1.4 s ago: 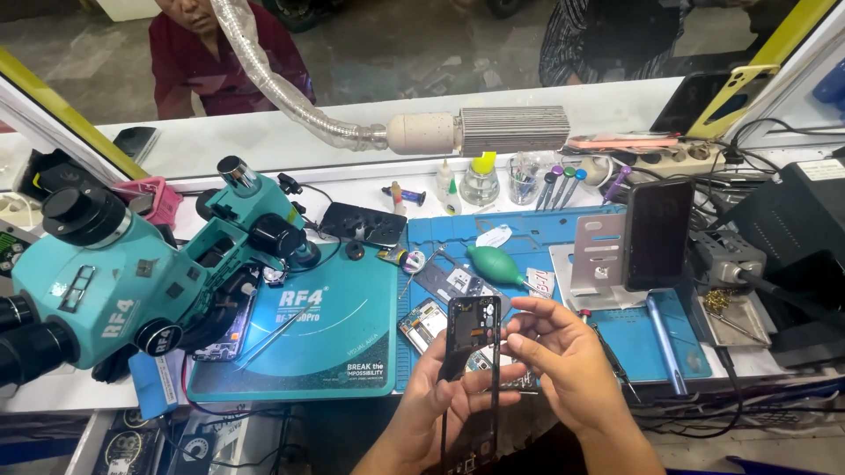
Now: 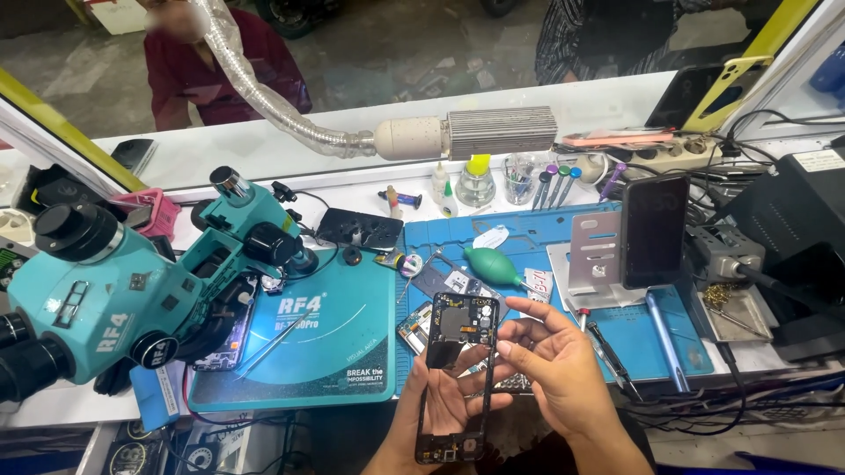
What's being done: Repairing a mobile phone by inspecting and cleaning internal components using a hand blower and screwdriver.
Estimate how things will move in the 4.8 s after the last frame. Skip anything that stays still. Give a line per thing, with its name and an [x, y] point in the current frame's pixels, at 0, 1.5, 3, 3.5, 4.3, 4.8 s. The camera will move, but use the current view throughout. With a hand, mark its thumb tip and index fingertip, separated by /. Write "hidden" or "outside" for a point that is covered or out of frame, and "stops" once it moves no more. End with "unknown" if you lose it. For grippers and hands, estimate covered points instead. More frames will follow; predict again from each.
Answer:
black phone mid-frame: [457, 379] [449, 377] [487, 377] stops
left hand: [418, 356]/[476, 350] [408, 351]/[467, 334] [492, 422]/[464, 330] [501, 428]/[463, 329] [501, 417]/[463, 324] [494, 408]/[460, 323]

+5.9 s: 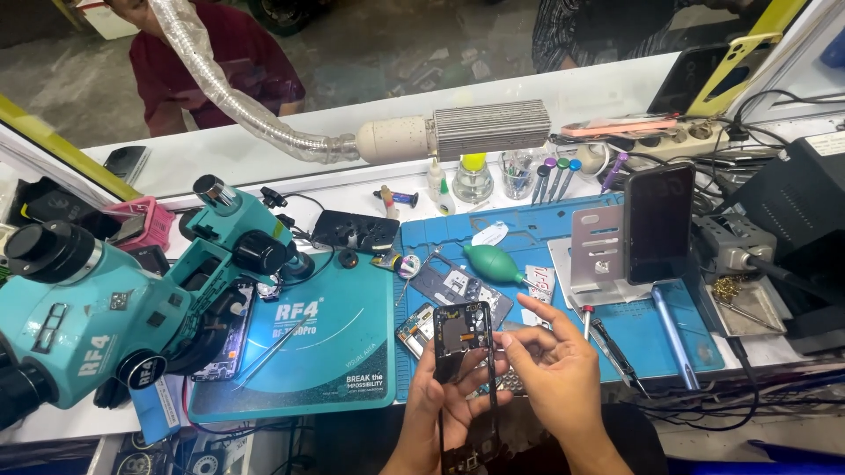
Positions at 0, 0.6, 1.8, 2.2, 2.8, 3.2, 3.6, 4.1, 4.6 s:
black phone mid-frame: [467, 385] [475, 380] [486, 383] [489, 382] [460, 382] [455, 379] [437, 373] [446, 384] [457, 389]
metal tweezers: [613, 355] [613, 355] [613, 355] [613, 355] [613, 355] [613, 355] [613, 355] [613, 355] [597, 341]
left hand: [432, 377]/[455, 329] [458, 401]/[453, 326] [490, 429]/[448, 328] [494, 429]/[448, 325] [423, 369]/[446, 327] [410, 356]/[456, 336] [425, 366]/[417, 307] [437, 358]/[423, 303] [410, 329]/[436, 300]
right hand: [504, 338]/[519, 296] [498, 348]/[491, 334] [495, 344]/[488, 343] [496, 345]/[488, 342] [494, 347]/[485, 337] [494, 346]/[485, 335] [559, 309]/[560, 289] [623, 344]/[617, 334] [611, 359]/[608, 351]

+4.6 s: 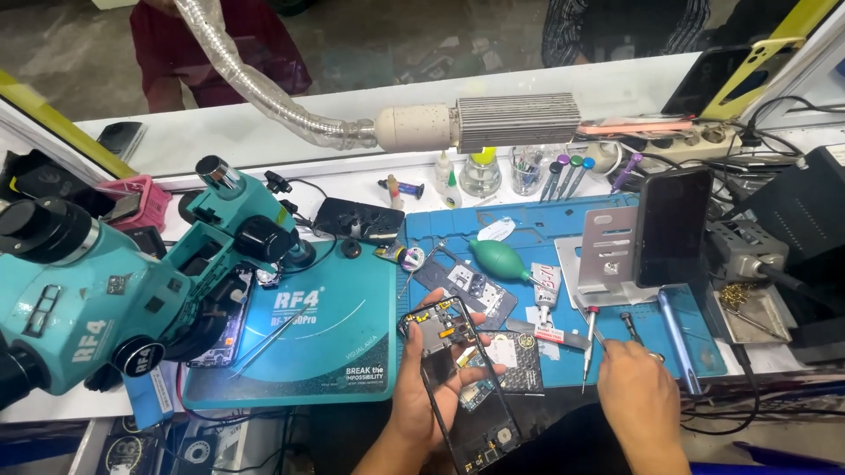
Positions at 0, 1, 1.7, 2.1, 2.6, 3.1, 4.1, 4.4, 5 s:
black phone mid-frame: [461, 387] [484, 383] [479, 371] [483, 374] stops
metal tweezers: [603, 343] [680, 367] [528, 366] [534, 371] [542, 373] [544, 372] [565, 363] [550, 374] [547, 374]
left hand: [415, 324]/[441, 295] [460, 330]/[452, 300] [480, 338]/[456, 313] [482, 334]/[456, 312] [484, 330]/[455, 309] [489, 330]/[458, 309] stops
right hand: [611, 360]/[609, 352] [658, 365]/[682, 338] [519, 357]/[531, 360] [529, 358]/[530, 342] [518, 353]/[525, 350] [516, 352]/[534, 356] [525, 351]/[540, 350] [515, 352]/[531, 356] [513, 354]/[529, 357]

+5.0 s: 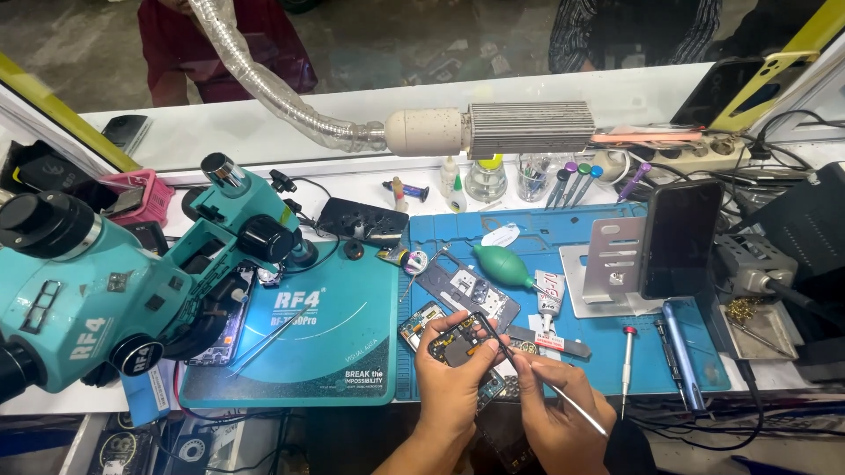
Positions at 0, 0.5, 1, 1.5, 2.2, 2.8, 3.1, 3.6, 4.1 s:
metal tweezers: [560, 393] [560, 394] [556, 400] [549, 409] [558, 401] [545, 414] [576, 380] [582, 362] [568, 351]
right hand: [516, 364]/[533, 367] [517, 365]/[533, 369] [514, 370]/[530, 374] [511, 374]/[525, 374] [516, 369]/[532, 374] [509, 376]/[522, 376] [533, 362]/[547, 367] [537, 350]/[548, 356] [536, 344]/[541, 348]

